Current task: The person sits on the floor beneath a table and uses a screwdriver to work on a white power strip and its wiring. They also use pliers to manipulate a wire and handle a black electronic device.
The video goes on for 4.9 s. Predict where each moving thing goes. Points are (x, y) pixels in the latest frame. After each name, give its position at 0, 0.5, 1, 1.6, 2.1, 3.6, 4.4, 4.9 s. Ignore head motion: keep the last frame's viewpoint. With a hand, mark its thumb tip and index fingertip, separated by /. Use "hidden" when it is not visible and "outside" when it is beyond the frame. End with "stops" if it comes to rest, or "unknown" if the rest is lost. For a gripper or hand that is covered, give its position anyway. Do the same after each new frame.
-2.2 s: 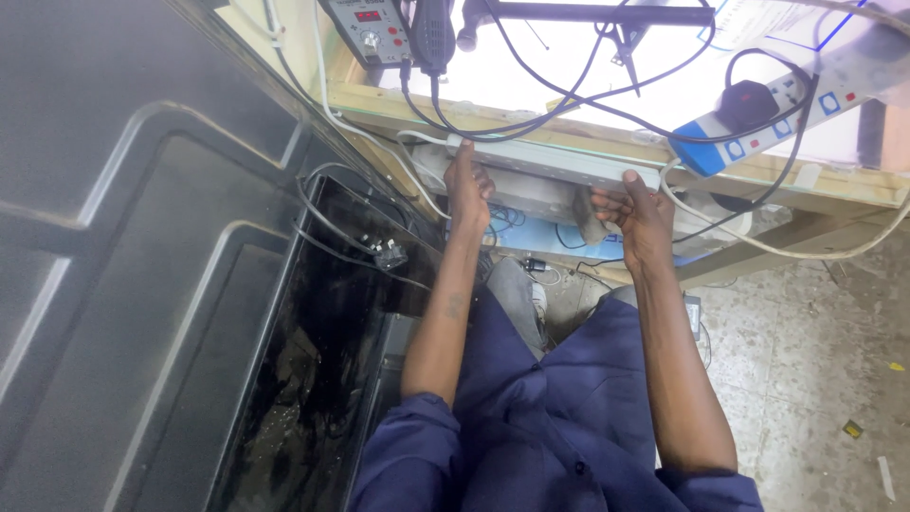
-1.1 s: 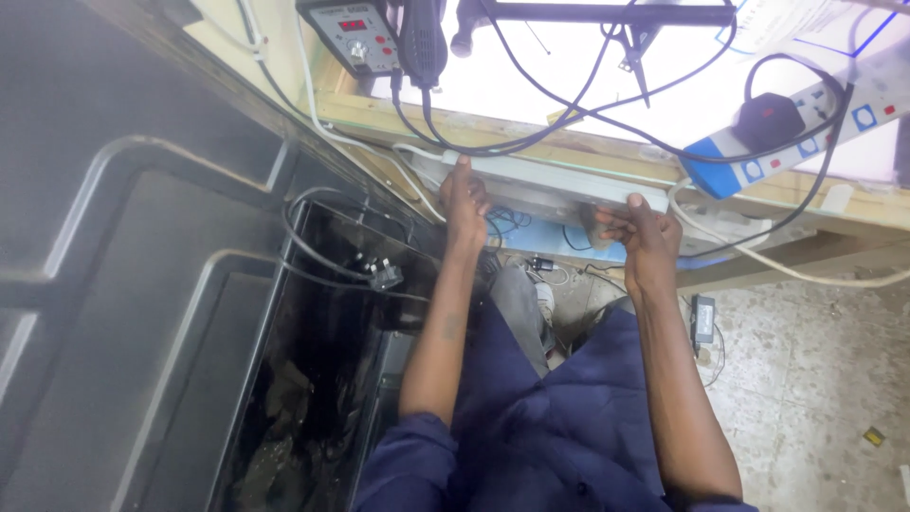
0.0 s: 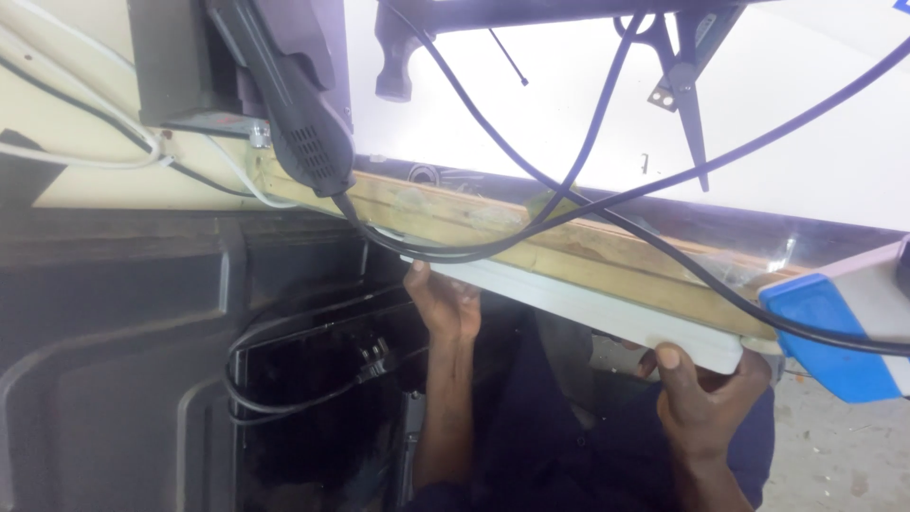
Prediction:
white power strip: (569, 302) (577, 325) (572, 306) (568, 318) (572, 345) (521, 294) (553, 339) (631, 511)
left hand: (427, 263)/(437, 216) (422, 271)/(428, 219) (421, 265)/(435, 239) (421, 275)/(431, 216) (421, 285)/(421, 216) (423, 274)/(418, 242) (445, 356)/(449, 296) (502, 401)/(519, 400)
right hand: (663, 347)/(675, 326) (659, 396)/(750, 357) (682, 363)/(728, 324) (667, 381)/(719, 347) (653, 418)/(749, 400) (641, 312)/(653, 304) (638, 374)/(651, 313) outside/(740, 507)

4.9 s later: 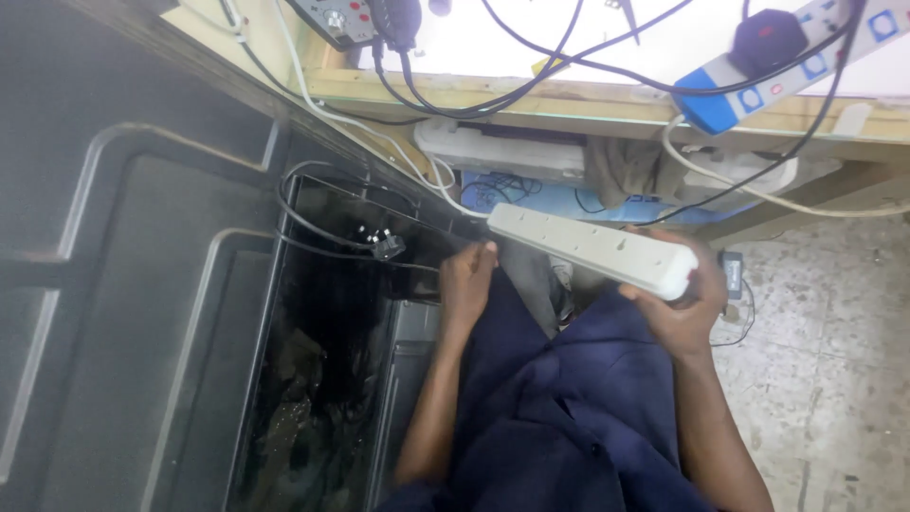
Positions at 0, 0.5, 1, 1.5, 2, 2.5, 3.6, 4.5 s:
white power strip: (589, 247) (567, 308) (559, 318) (526, 200) (545, 160) (550, 152) (564, 148) (556, 132)
left hand: (491, 242)/(500, 262) (581, 328)/(556, 285) (582, 383)/(558, 297) (457, 194)/(471, 188) (441, 139)/(466, 122) (448, 140)/(467, 124) (454, 125)/(467, 132) (455, 113)/(473, 127)
right hand: (610, 286)/(656, 228) (588, 364)/(634, 304) (547, 376)/(601, 322) (596, 236)/(599, 228) (622, 193)/(624, 163) (630, 172)/(645, 145) (635, 178)/(666, 153) (650, 148)/(665, 131)

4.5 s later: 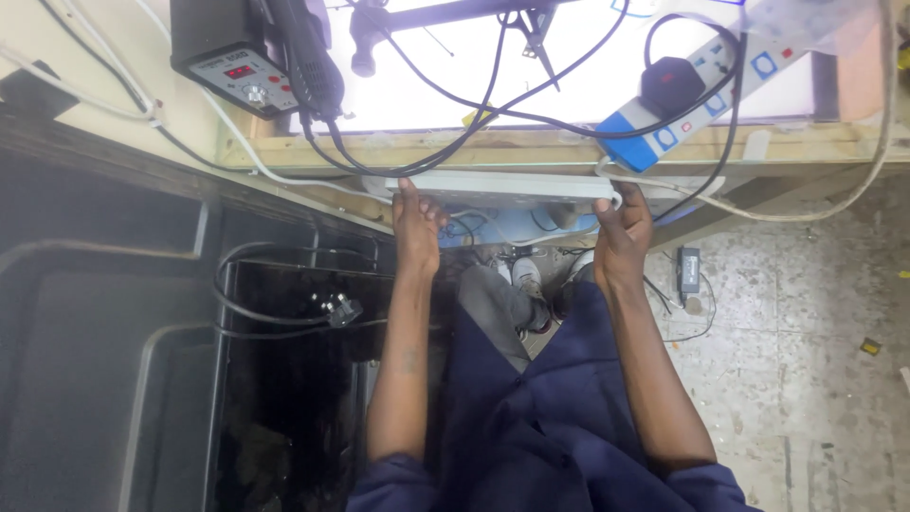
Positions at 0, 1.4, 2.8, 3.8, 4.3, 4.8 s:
white power strip: (505, 186) (496, 182) (495, 201) (544, 249) (491, 205) (497, 197)
left hand: (399, 177)/(420, 186) (397, 173)/(415, 185) (404, 202)/(407, 208) (456, 268)/(477, 282) (392, 189)/(410, 202) (397, 175)/(413, 166)
right hand: (600, 196)/(611, 176) (580, 183)/(593, 178) (578, 206)/(588, 186) (569, 255)/(593, 226) (530, 221)/(539, 196) (531, 222)/(554, 185)

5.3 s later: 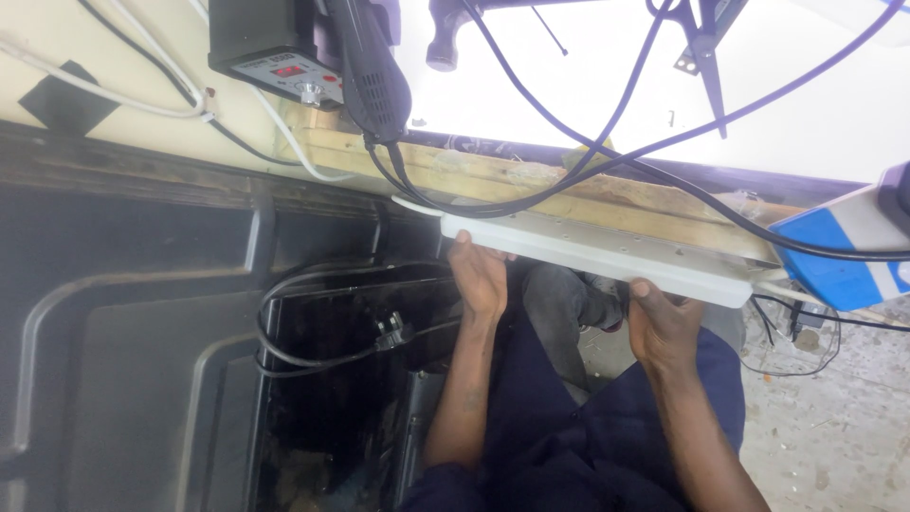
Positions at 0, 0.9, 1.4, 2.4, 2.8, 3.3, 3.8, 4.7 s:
white power strip: (594, 252) (596, 241) (592, 232) (588, 239) (594, 244) (597, 242) (593, 232) (649, 432)
left hand: (460, 227)/(485, 212) (459, 213)/(489, 204) (452, 216)/(486, 200) (470, 209)/(478, 219) (574, 239)/(568, 250) (535, 225)/(536, 236) (512, 207)/(516, 217) (558, 405)/(554, 338)
right hand: (624, 287)/(668, 229) (637, 267)/(655, 266) (636, 252)/(642, 251) (683, 261)/(653, 255) (678, 266)/(655, 258) (688, 251)/(667, 249) (684, 257)/(660, 252) outside/(750, 474)

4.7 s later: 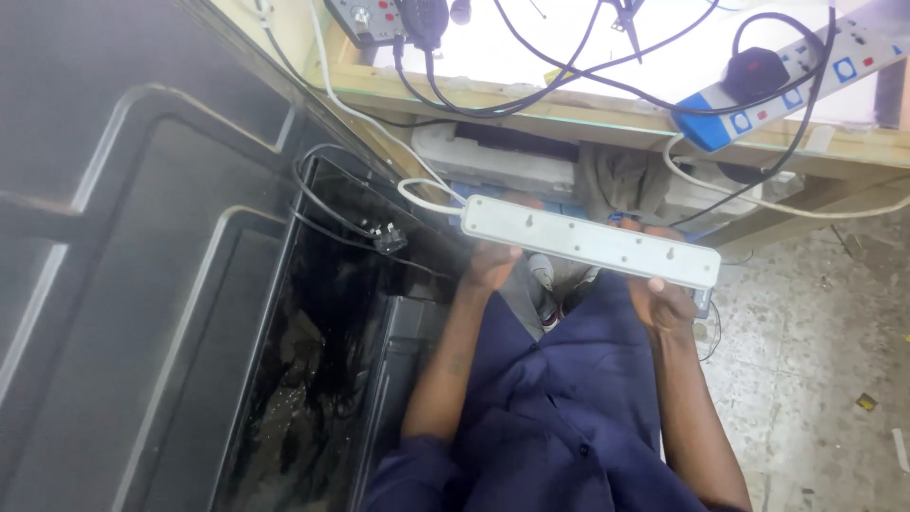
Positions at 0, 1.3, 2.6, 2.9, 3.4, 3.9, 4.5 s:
white power strip: (589, 240) (550, 139) (556, 120) stops
left hand: (521, 252)/(521, 195) (488, 129)/(479, 137) (484, 97)/(482, 126) (492, 100)/(482, 126) (510, 104)/(491, 125) (507, 101)/(494, 122) (498, 114)/(489, 127)
right hand: (642, 287)/(653, 232) (600, 153)/(609, 127) (609, 120)/(594, 138) (615, 118)/(594, 135) (641, 128)/(595, 147) (653, 129)/(614, 150) (663, 130)/(624, 143)

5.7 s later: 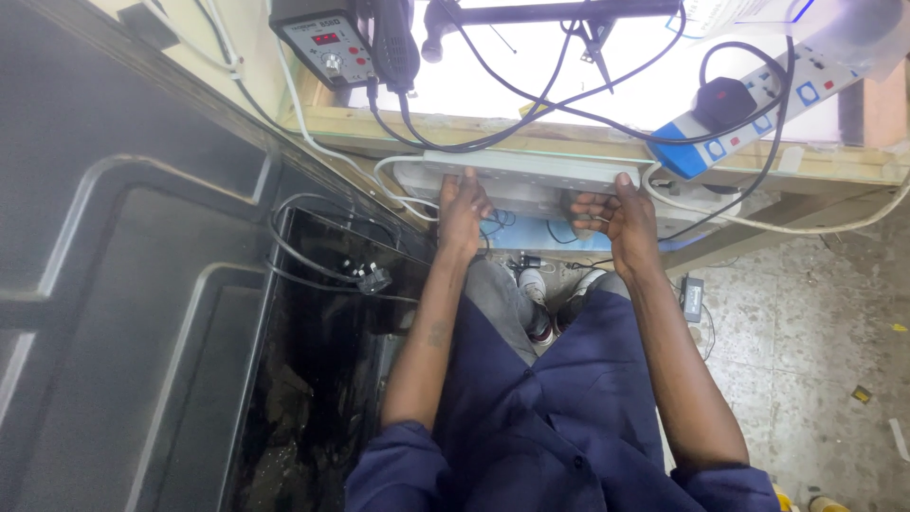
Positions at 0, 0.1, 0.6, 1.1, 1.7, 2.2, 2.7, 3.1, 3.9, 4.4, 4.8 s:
white power strip: (532, 169) (532, 172) (531, 169) (530, 169) (533, 168) (532, 168) (531, 167) (533, 168) (533, 220) (557, 285) (561, 303)
left hand: (469, 169)/(471, 163) (469, 168)/(471, 164) (461, 157)/(466, 179) (463, 154)/(461, 180) (464, 156)/(460, 182) (464, 158)/(461, 183) (464, 156)/(461, 180) (464, 156)/(460, 181) (466, 212)/(454, 225) (484, 282)/(472, 250) (480, 295)/(476, 263)
right hand: (628, 176)/(594, 191) (627, 176)/(594, 192) (623, 177)/(593, 196) (622, 175)/(589, 195) (625, 177)/(593, 197) (625, 177)/(593, 195) (623, 176)/(596, 194) (624, 175)/(596, 194) (619, 235)/(600, 225) (647, 337)/(635, 275) (652, 355)/(642, 293)

